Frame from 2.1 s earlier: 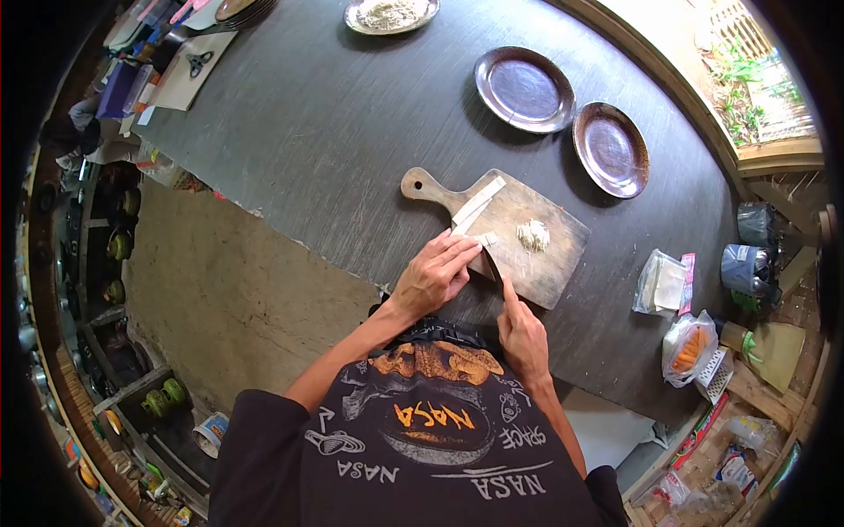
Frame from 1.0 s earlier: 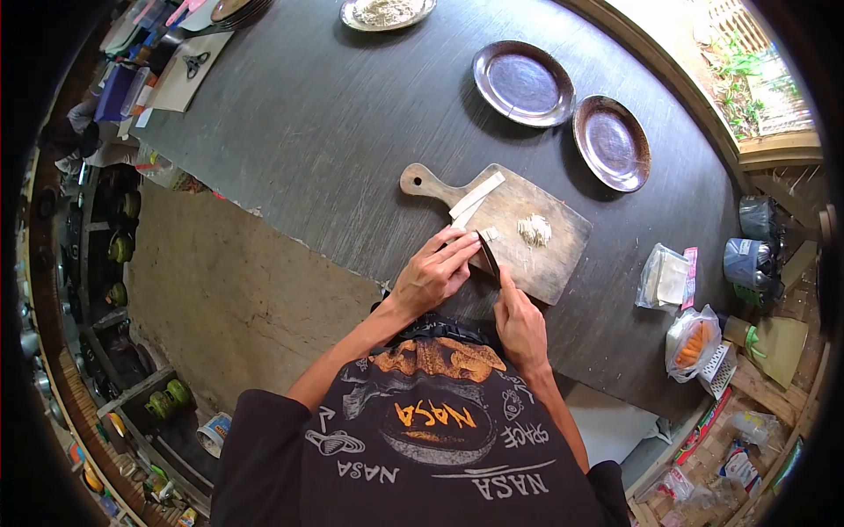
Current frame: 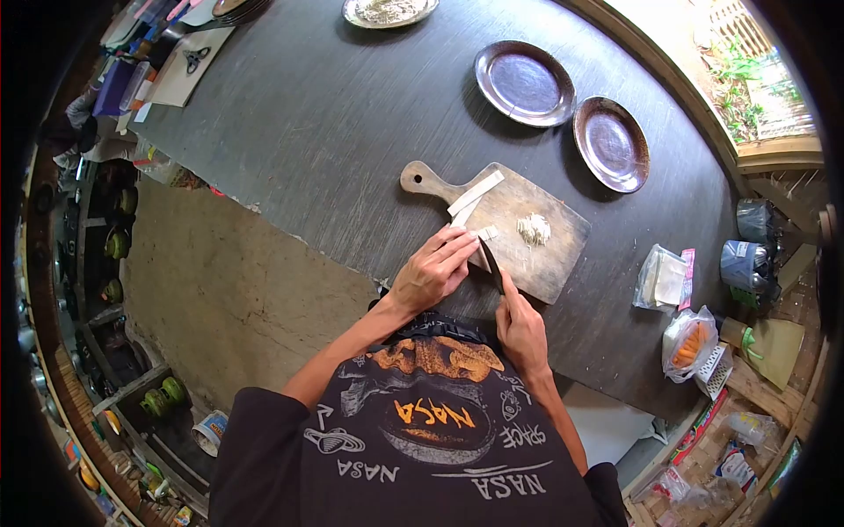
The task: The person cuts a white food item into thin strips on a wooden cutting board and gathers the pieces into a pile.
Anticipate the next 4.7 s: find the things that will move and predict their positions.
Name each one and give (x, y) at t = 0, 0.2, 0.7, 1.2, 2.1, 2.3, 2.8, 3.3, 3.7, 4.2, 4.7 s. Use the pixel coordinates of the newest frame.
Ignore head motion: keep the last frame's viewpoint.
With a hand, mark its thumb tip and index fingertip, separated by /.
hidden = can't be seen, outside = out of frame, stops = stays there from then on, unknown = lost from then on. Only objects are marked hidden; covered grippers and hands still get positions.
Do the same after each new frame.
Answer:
kitchen knife: (493, 266) (492, 262) (495, 266) (512, 260) (531, 258) (513, 259) (531, 267) (514, 253) (509, 254) (504, 243) (503, 246)
short white food strip: (472, 236) (472, 235) (473, 236) hidden hidden hidden hidden hidden (492, 221) stops
thin-cut white food pieces: (489, 232) (489, 232) (489, 232) (514, 226) (537, 226) stops
left hand: (460, 259)/(475, 239) (460, 259)/(475, 238) (460, 258)/(476, 237) (464, 256)/(476, 237) (471, 249)/(482, 236) (477, 245)/(491, 232) (483, 241)/(496, 226) (486, 232)/(493, 221) stops
right hand: (499, 302)/(504, 263) (499, 300)/(503, 261) (502, 302)/(505, 263) (516, 292)/(525, 256) (528, 292)/(540, 258) (517, 292)/(531, 256) (530, 300)/(542, 265) (516, 289)/(528, 253) (517, 292)/(526, 255) (508, 283)/(517, 242) (508, 289)/(516, 250)

